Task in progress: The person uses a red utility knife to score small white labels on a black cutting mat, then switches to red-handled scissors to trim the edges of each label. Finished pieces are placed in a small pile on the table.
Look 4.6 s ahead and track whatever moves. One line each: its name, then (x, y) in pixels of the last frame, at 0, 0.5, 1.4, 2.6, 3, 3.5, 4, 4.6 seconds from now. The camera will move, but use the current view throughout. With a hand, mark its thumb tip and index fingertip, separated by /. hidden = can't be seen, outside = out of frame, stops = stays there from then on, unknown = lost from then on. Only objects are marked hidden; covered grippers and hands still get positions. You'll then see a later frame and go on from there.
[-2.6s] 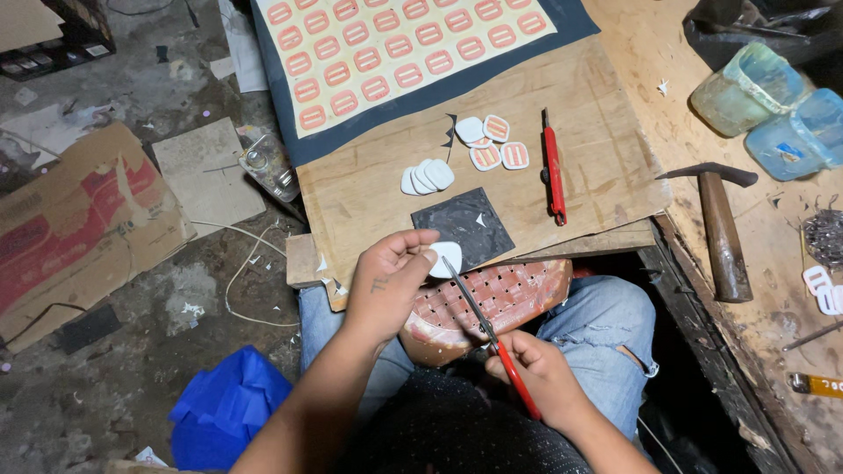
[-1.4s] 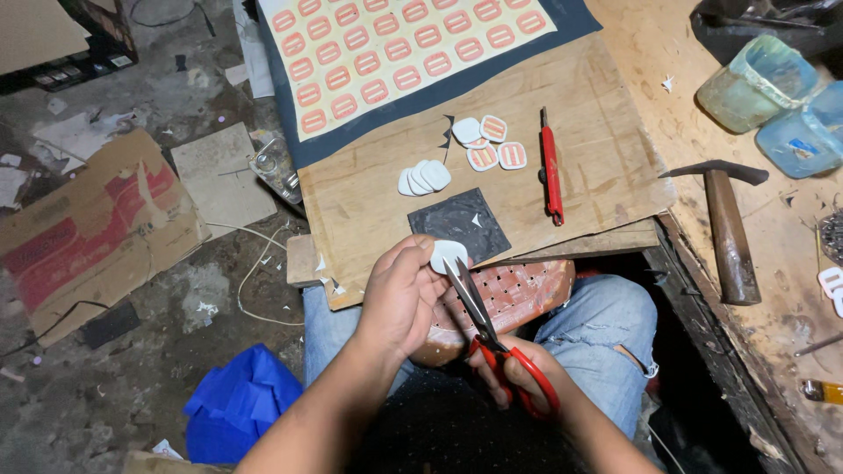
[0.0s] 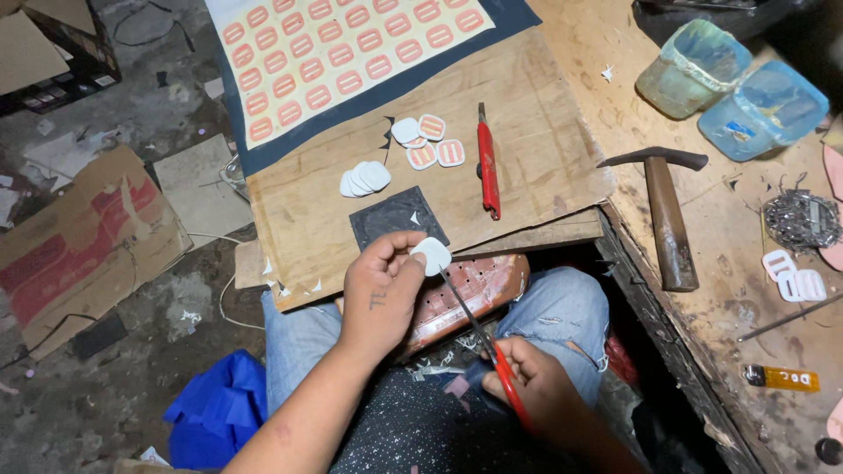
small white label: (431, 255) (447, 261) (445, 268) (439, 260) stops
left hand: (420, 258)/(426, 239) (441, 268)/(444, 255) (435, 268)/(440, 257) (428, 267)/(431, 243) (423, 256)/(424, 252) (419, 259)/(419, 247) (425, 270)/(429, 257) (420, 271)/(425, 260)
right hand: (484, 377)/(483, 362) (490, 375)/(499, 353) (487, 374)/(498, 368) (483, 376)/(481, 358) (486, 374)/(477, 361) (498, 369)/(482, 368) (493, 364)/(480, 367) (481, 367)/(471, 370)

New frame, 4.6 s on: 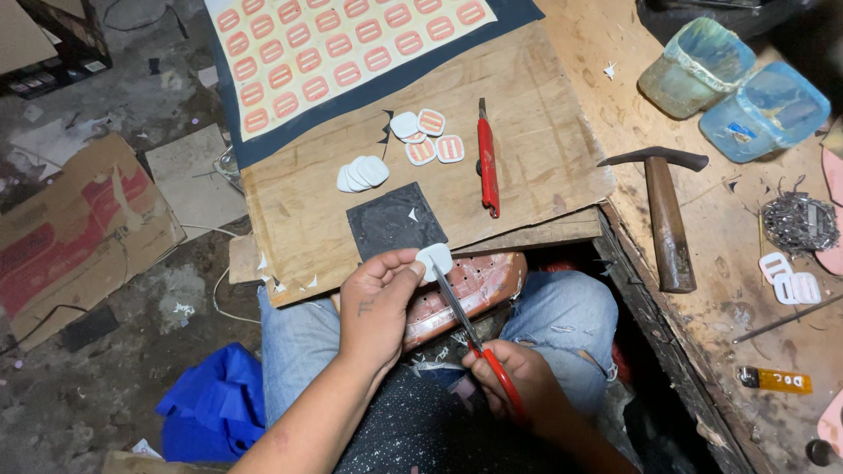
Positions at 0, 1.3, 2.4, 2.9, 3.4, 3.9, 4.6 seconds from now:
small white label: (433, 261) (418, 275) (416, 268) (410, 269) (411, 261) (409, 265) (402, 262)
left hand: (417, 268)/(422, 257) (406, 270)/(416, 262) (409, 274)/(416, 255) (403, 271)/(414, 259) (401, 269)/(409, 256) (391, 258)/(410, 266) (384, 253)/(407, 263)
right hand: (476, 364)/(466, 367) (479, 371)/(476, 373) (461, 374)/(473, 353) (459, 367)/(469, 349) (462, 378)/(459, 357) (475, 373)/(461, 362) (467, 374)/(460, 361)

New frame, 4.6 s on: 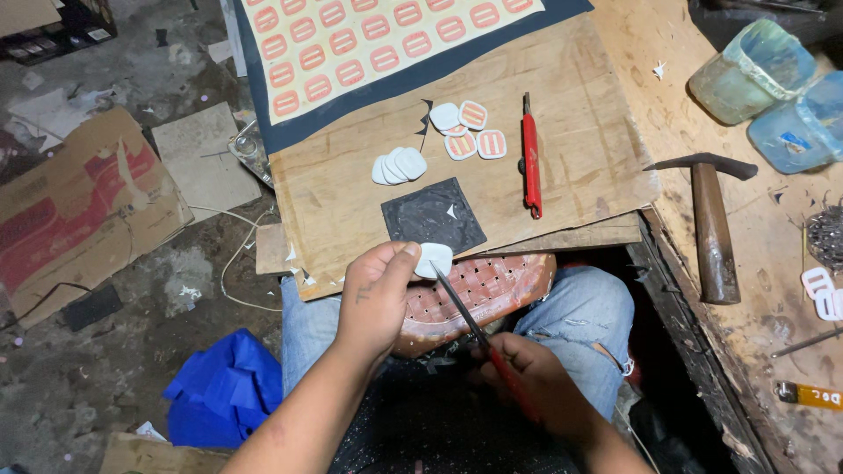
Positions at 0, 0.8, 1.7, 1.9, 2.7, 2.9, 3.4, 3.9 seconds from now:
red-handled scissors: (486, 344) (486, 335) (492, 318) (487, 319) (474, 289) (460, 278) stops
small white label: (433, 259) (420, 211) hidden hidden (415, 159) stops
small white label: (445, 116) (445, 116) (445, 116) (452, 116) (412, 199) (386, 203) (379, 215) (377, 216)
left hand: (413, 248)/(435, 259) (409, 208)/(412, 196) (430, 136)/(437, 128) (445, 125)/(450, 98) (412, 203)/(408, 195) (388, 210)/(388, 195) (376, 210)/(386, 202) (373, 211)/(385, 210)
right hand: (486, 373)/(478, 359) (483, 358)/(478, 356) (485, 336)/(480, 341) (483, 341)/(476, 342) (485, 305)/(459, 313) (470, 291)/(451, 303) stops

